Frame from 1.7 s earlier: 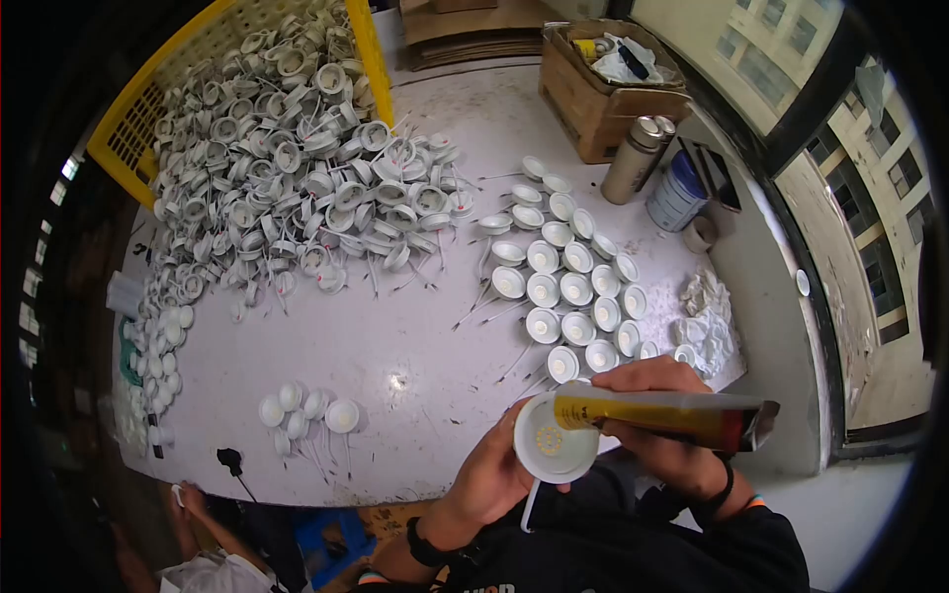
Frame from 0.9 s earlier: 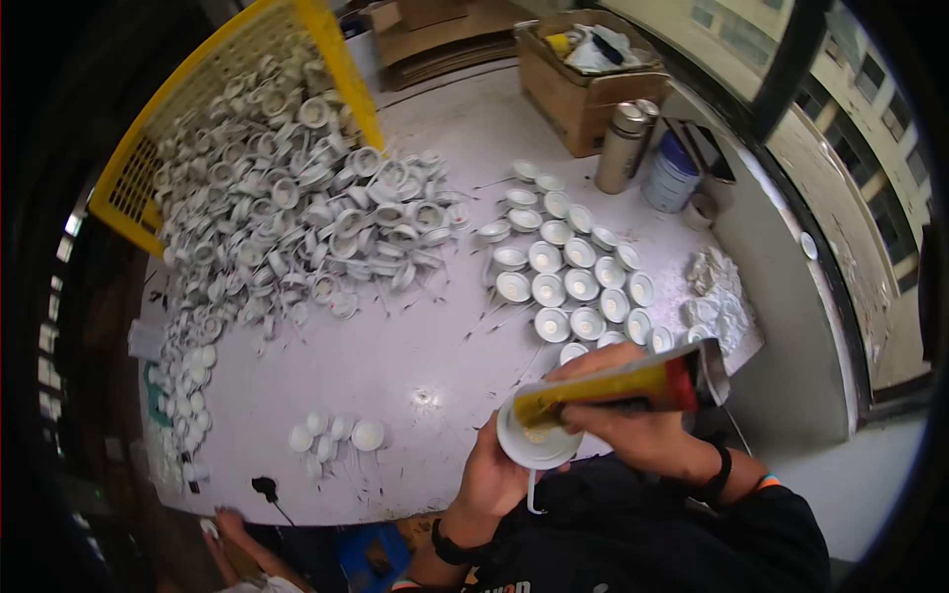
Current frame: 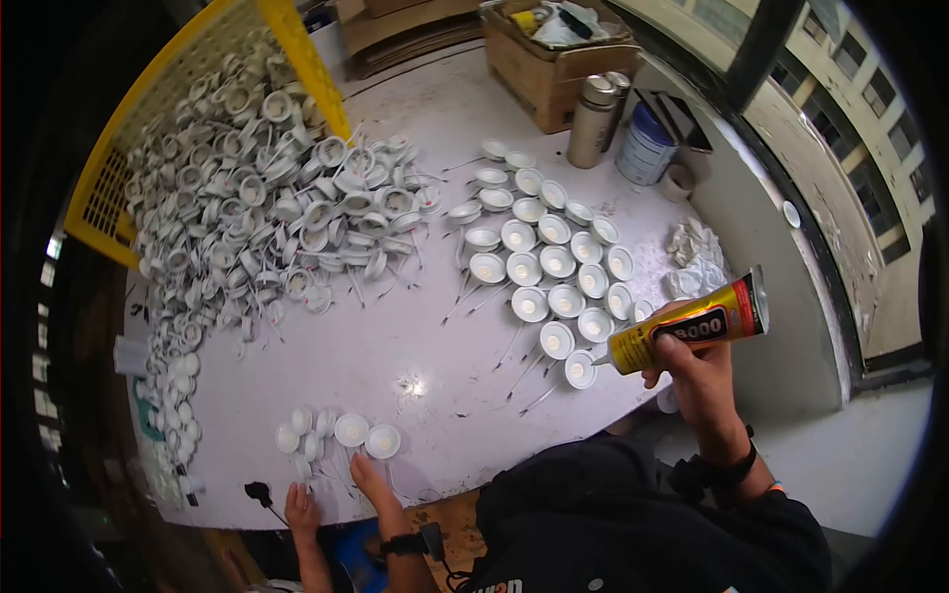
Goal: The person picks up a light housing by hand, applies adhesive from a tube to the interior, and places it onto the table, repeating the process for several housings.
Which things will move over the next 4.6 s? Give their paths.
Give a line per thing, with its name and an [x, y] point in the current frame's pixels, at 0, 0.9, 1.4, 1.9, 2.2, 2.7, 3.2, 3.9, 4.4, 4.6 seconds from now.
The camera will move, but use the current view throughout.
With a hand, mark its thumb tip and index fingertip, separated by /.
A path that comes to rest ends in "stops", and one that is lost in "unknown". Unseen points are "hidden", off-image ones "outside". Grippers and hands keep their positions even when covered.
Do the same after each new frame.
yellow adhesive tube: [685, 328] [738, 311] [690, 347] [668, 371] [665, 387] [659, 402] [655, 388] [624, 330] [607, 340] [623, 340]
white round light housing: [556, 339] [532, 343] [542, 413] [552, 425] [557, 428] [549, 425] [543, 417] [370, 439] [287, 471] [283, 466]
left hand: [359, 454]/[365, 450] [519, 339]/[526, 353] [481, 394]/[537, 380] [506, 412]/[540, 387] [511, 417]/[545, 388] [504, 416]/[534, 391] [483, 406]/[521, 380] [345, 447]/[373, 426] [274, 477]/[284, 471] [272, 471]/[281, 468]
right hand: [664, 339]/[659, 319] [722, 320]/[713, 306] [657, 375]/[658, 331] [617, 405]/[629, 349] [612, 416]/[622, 365] [607, 415]/[617, 378] [604, 442]/[597, 406] [602, 337]/[598, 312] [584, 347]/[586, 334] [598, 346]/[594, 333]

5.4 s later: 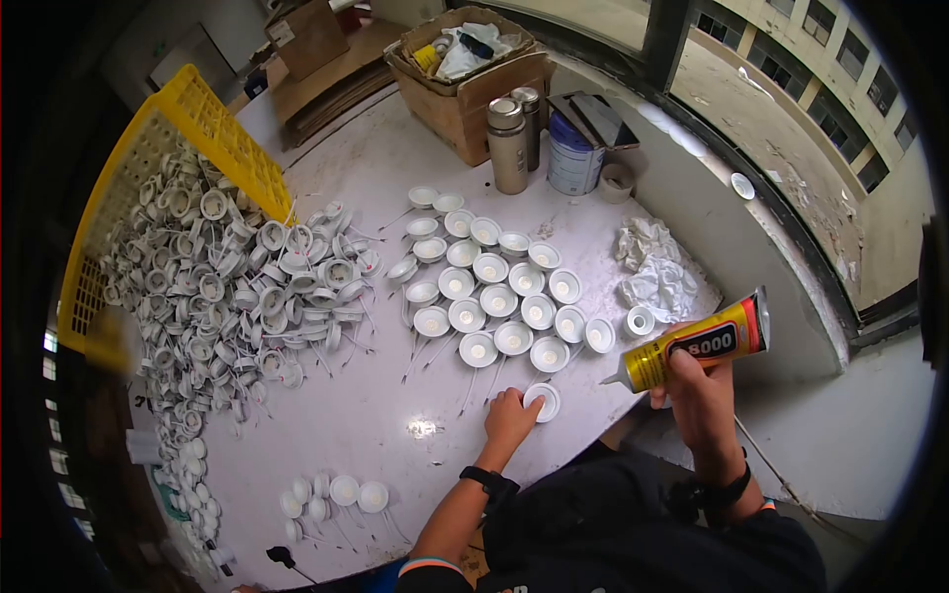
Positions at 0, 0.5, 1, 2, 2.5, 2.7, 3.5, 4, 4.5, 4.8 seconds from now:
yellow adhesive tube: [694, 345] [656, 364] [543, 441] [526, 470] [526, 486] [535, 483] [514, 417] [494, 407] [517, 414] [600, 382]
white round light housing: [372, 497] [372, 497] [372, 497] [372, 497] [372, 497] [372, 497] [372, 497] [372, 497] [335, 463] [332, 462]
white round light housing: [541, 402] [477, 433] [454, 496] [455, 497] [447, 491] [448, 487] [403, 481] [403, 505] [359, 467] [359, 467]
left hand: [541, 399]/[520, 401] [475, 427]/[487, 422] [408, 480]/[457, 455] [410, 488]/[470, 458] [404, 485]/[454, 455] [407, 480]/[451, 457] [381, 480]/[415, 468] [389, 502]/[406, 504] [349, 468]/[365, 469] [344, 485]/[351, 480]
right hand: [679, 352]/[669, 333] [637, 375]/[629, 351] [506, 468]/[510, 420] [481, 490]/[482, 448] [490, 495]/[473, 463] [501, 506]/[478, 475] [486, 435]/[489, 401] [475, 424]/[482, 394] [494, 431]/[497, 409] [567, 403]/[567, 377]

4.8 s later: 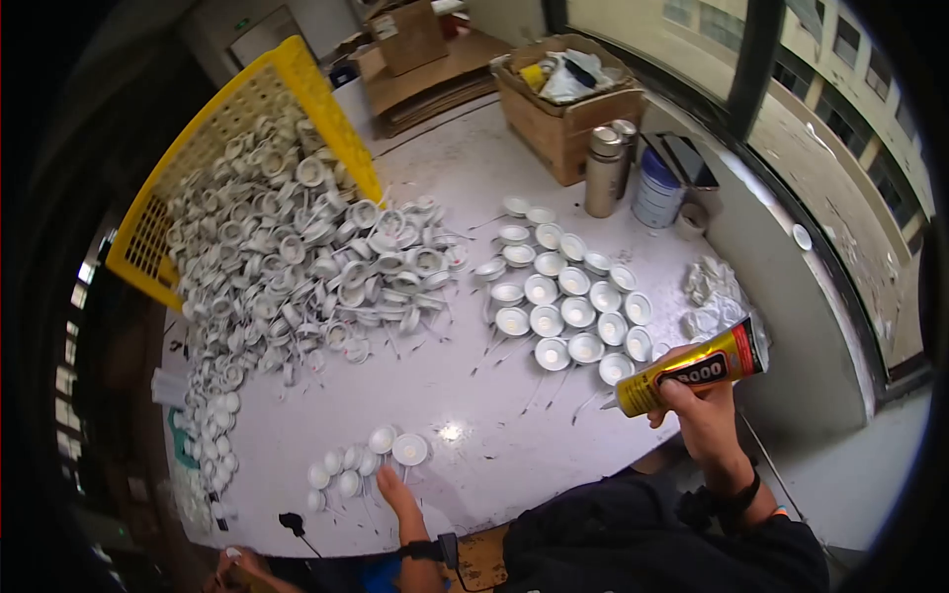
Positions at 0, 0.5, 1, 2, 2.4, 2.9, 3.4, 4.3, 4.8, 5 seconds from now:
yellow adhesive tube: [690, 371] [731, 334] [720, 331] [642, 422] [637, 427] [623, 447] [640, 452] [630, 386] [600, 402] [644, 383]
white round light housing: [552, 353] [551, 353] [536, 368] [538, 465] [546, 469] [547, 464] [536, 462] [452, 458] [414, 483] [408, 484]
left hand: [387, 464]/[393, 461] [538, 357]/[529, 362] [528, 373]/[516, 379] [495, 459]/[530, 433] [506, 460]/[540, 435] [506, 456]/[544, 432] [499, 460]/[530, 435] [431, 459]/[462, 443] [404, 484]/[410, 486] [387, 484]/[385, 482]
right hand: [663, 385]/[662, 366] [714, 344]/[709, 332] [701, 341]/[696, 327] [596, 449]/[605, 405] [591, 452]/[597, 409] [576, 465]/[581, 429] [598, 478]/[593, 443] [604, 397]/[607, 376] [577, 414]/[580, 392] [617, 399]/[618, 380]

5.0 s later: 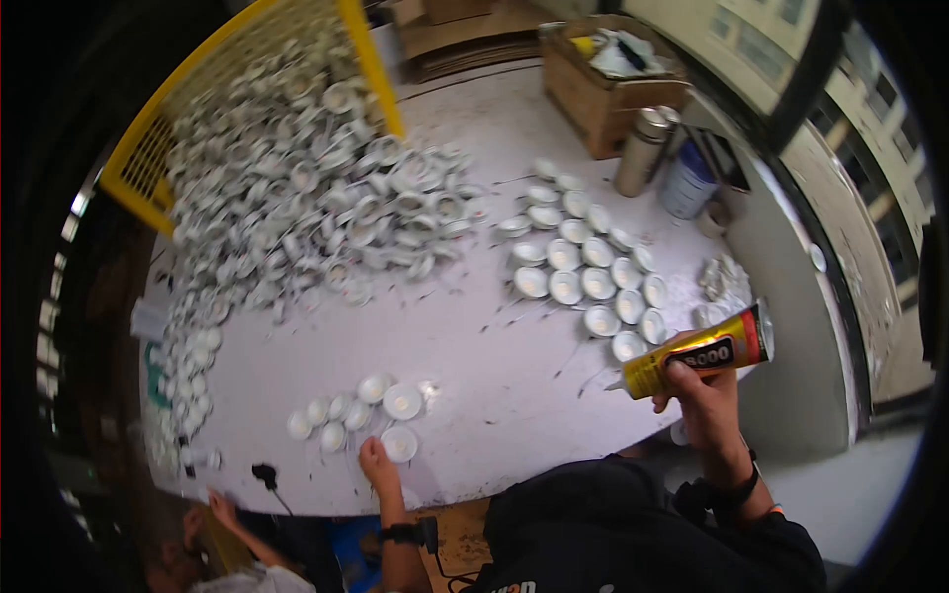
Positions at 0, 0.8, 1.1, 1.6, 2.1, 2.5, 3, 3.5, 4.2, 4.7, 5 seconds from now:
yellow adhesive tube: [697, 354] [756, 308] [746, 307] [720, 334] [700, 363] [711, 370] [721, 363] [726, 377] [713, 389] [708, 411] [714, 424]
white round light housing: [531, 282] [531, 281] [524, 288] [497, 348] [484, 395] [485, 397] [497, 392] [586, 430] [602, 439] [601, 436] [585, 429]
left hand: [375, 441]/[372, 439] [527, 283]/[507, 294] [516, 285]/[504, 294] [493, 353]/[489, 351] [477, 392]/[468, 372] [484, 386]/[473, 372] [448, 384]/[485, 368] [542, 413]/[587, 401] [556, 429]/[593, 402] [557, 429]/[595, 402] [543, 423]/[577, 396]
right hand: [671, 367]/[669, 349] [744, 311]/[737, 305] [733, 310]/[726, 304] [705, 345]/[696, 331] [684, 375]/[675, 354] [694, 383]/[686, 364] [704, 379]/[697, 357] [685, 400]/[695, 358] [660, 417]/[673, 370] [652, 425]/[674, 388] [674, 433]/[679, 395]

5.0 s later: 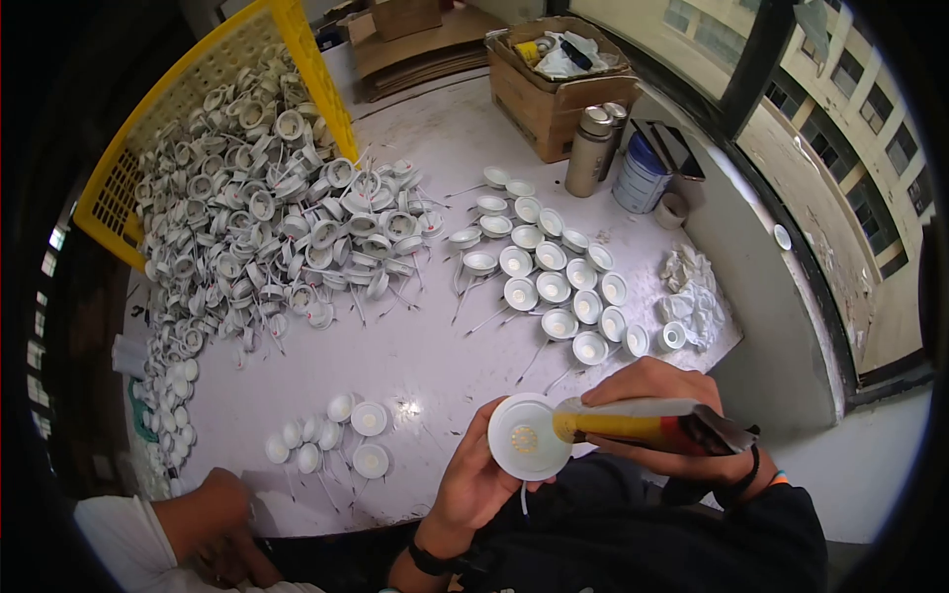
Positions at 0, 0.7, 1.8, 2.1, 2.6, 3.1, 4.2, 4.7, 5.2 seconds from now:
yellow adhesive tube: [649, 427] [615, 363] [668, 329] [710, 310] [712, 281] [699, 290] [672, 377] [664, 380] [651, 408]
white round light housing: [529, 436] [528, 425] [404, 434] stops
white round light housing: [520, 294] [520, 294] [520, 294] [520, 294] [521, 294] [513, 312] [547, 430] [556, 430] [556, 429]
left hand: [481, 433]/[517, 403] [481, 417]/[524, 388] [381, 438]/[379, 432] [441, 395]/[434, 385] [518, 290]/[500, 295] [499, 307]/[492, 310] [495, 415]/[550, 405] [503, 416]/[561, 401] [507, 415]/[562, 402]
right hand: [607, 438]/[605, 400] [574, 381]/[574, 349] [645, 341]/[638, 324] [694, 317]/[686, 307] [700, 286]/[694, 280] [684, 297]/[677, 291] [626, 402]/[637, 355] [614, 411]/[625, 361] [592, 429]/[603, 388]

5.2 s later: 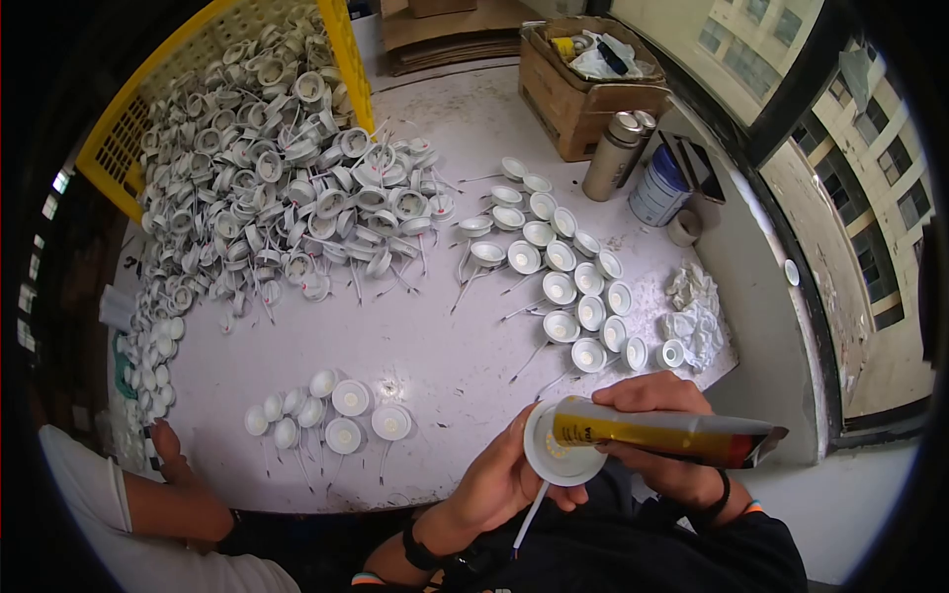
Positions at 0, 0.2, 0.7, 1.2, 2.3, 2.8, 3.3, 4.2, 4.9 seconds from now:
yellow adhesive tube: [667, 431] [670, 422] [680, 419] [635, 381] [641, 354] [742, 340] [767, 340] [679, 312] [670, 348]
white round light housing: [565, 442] [559, 439] [549, 432] [546, 420] [266, 454] stops
white round light housing: [559, 326] [559, 326] [559, 326] [559, 326] [559, 326] [559, 326] [557, 329] [408, 391] [381, 370]
left hand: [512, 421]/[568, 411] [505, 418]/[562, 410] [497, 416]/[550, 406] [489, 398]/[557, 401] [259, 462]/[271, 457] [453, 370]/[459, 367] [553, 327]/[535, 338] [395, 397]/[426, 390] [349, 371]/[385, 344]
right hand: [603, 447]/[623, 406] [611, 432]/[629, 391] [624, 457]/[630, 421] [588, 402]/[595, 364] [623, 359]/[622, 342] [734, 341]/[722, 329] [760, 341]/[751, 333] [670, 312]/[657, 302] [660, 347]/[650, 323]

